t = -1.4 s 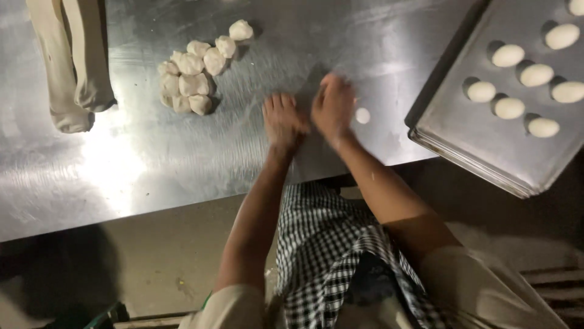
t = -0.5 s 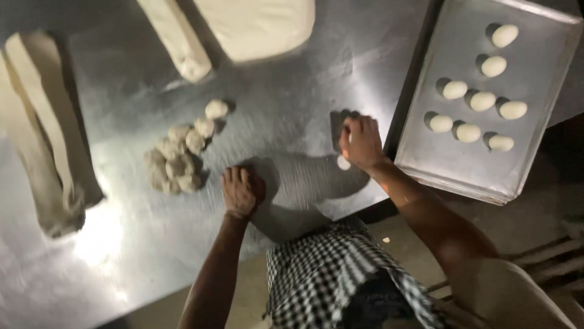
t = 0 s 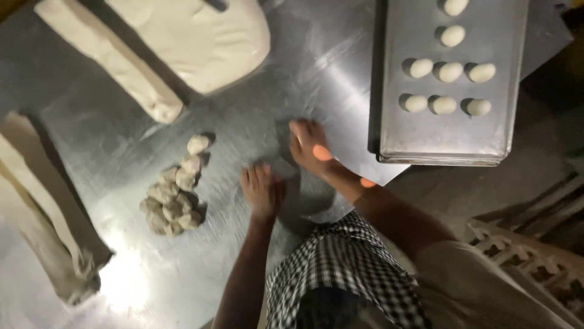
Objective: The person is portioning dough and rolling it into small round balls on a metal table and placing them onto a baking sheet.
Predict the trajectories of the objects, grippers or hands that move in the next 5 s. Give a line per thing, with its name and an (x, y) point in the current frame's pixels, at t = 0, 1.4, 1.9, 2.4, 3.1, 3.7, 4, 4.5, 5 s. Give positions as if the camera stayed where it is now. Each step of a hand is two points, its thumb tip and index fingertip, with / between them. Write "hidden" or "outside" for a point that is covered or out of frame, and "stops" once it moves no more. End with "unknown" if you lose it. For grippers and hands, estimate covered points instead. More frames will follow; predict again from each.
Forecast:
small dough ball: hidden (288, 149) (475, 19) (464, 29) (475, 26) stops
small dough ball: hidden (349, 113) (547, 25) (524, 35) (543, 34) stops
small dough ball: (198, 143) (198, 143) (198, 143) (198, 143) (198, 143) (245, 189) (373, 185) hidden hidden
left hand: (270, 173)/(264, 167) (289, 150)/(287, 139) (458, 39)/(469, 12) (448, 52)/(459, 25) (297, 201)/(289, 191) (257, 234)/(243, 222) (296, 230)/(289, 218) (319, 190)/(307, 185) (273, 188)/(266, 185)
right hand: (299, 132)/(296, 122) (343, 124)/(341, 106) (537, 37)/(546, 12) (510, 48)/(520, 28) (365, 103)/(358, 98) (252, 193)/(245, 187) (368, 191)/(357, 182) (320, 167)/(322, 158) (335, 144)/(338, 134)

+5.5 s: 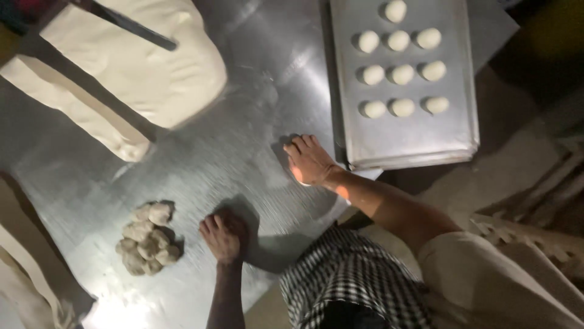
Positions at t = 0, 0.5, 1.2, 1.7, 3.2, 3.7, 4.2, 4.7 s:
metal baking tray: (403, 71) (403, 71) (403, 71) (403, 71) (403, 71) (403, 71) (409, 94) (408, 74)
small dough ball: hidden hidden hidden hidden (368, 40) (366, 38) (366, 38) (371, 11)
left hand: (232, 220)/(224, 212) (251, 189)/(243, 180) (257, 182)/(249, 174) (239, 156)/(232, 151) (384, 36)/(388, 11) (353, 116)/(350, 119) (352, 170)/(342, 160) (352, 155)/(342, 148)
right hand: (291, 164)/(290, 157) (280, 164)/(278, 156) (287, 145)/(286, 138) (263, 121)/(268, 116) (442, 17)/outside (518, 58)/(516, 58) (401, 27)/(393, 5) (375, 36)/(364, 13)

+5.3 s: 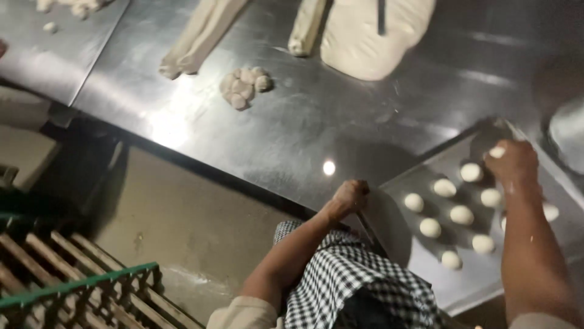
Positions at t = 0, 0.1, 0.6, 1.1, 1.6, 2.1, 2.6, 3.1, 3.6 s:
metal baking tray: (474, 218) (474, 216) (452, 218) (460, 232) (464, 228) (463, 234) (466, 234) (470, 230) (472, 230)
small dough ball: (497, 152) (496, 153) (513, 171) stops
left hand: (363, 195)/(366, 190) (362, 199)/(364, 190) (357, 205)/(361, 198) (359, 205)/(363, 197) (357, 205)/(359, 198) (360, 202)/(361, 195) (360, 204)/(362, 199) (363, 203)/(365, 196) (365, 208)/(365, 200)
right hand: (482, 155)/(499, 146) (481, 157)/(495, 147) (575, 202)/outside (557, 191)/outside (521, 136)/(537, 150) (466, 139)/(502, 128) (520, 184)/(565, 182) (498, 218)/(547, 229) (470, 173)/(524, 178)

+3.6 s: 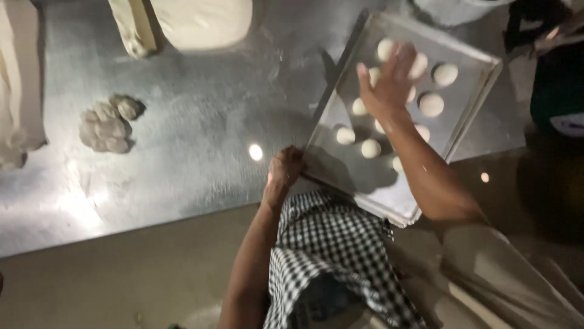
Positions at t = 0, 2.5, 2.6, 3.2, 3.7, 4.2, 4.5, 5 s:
metal baking tray: (394, 117) outside outside outside outside outside hidden hidden
small dough ball: (374, 77) outside outside outside hidden hidden hidden hidden
small dough ball: (432, 104) outside outside outside hidden hidden hidden hidden
small dough ball: (387, 49) outside outside outside hidden hidden hidden hidden
small dough ball: (445, 75) outside outside outside hidden hidden hidden hidden
left hand: (305, 164)/(301, 157) outside outside outside outside outside outside (195, 298)/(192, 292)
right hand: (360, 73)/(399, 49) (163, 278)/(160, 278) (109, 299)/(128, 305) (121, 259)/(134, 252) (174, 273)/(176, 265) (171, 323)/(170, 311) outside (311, 290)/(317, 284)

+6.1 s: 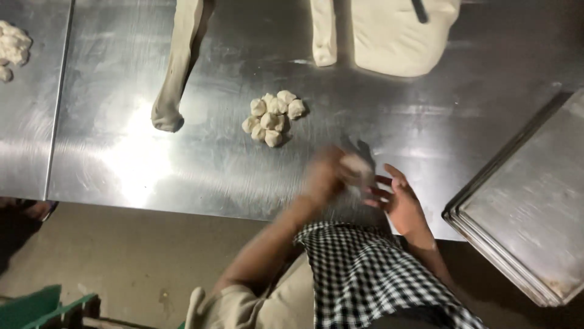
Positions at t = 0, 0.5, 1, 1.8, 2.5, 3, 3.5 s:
small dough piece: (356, 167) (392, 195) hidden hidden hidden hidden hidden
left hand: (350, 172)/(344, 156) (297, 143)/(295, 142) (370, 124)/(360, 117) (357, 160)/(355, 154) unknown
right hand: (398, 180)/(384, 167) (382, 197)/(394, 186) (379, 116)/(391, 107) (400, 155)/(403, 155) outside outside (512, 223)/(513, 224)

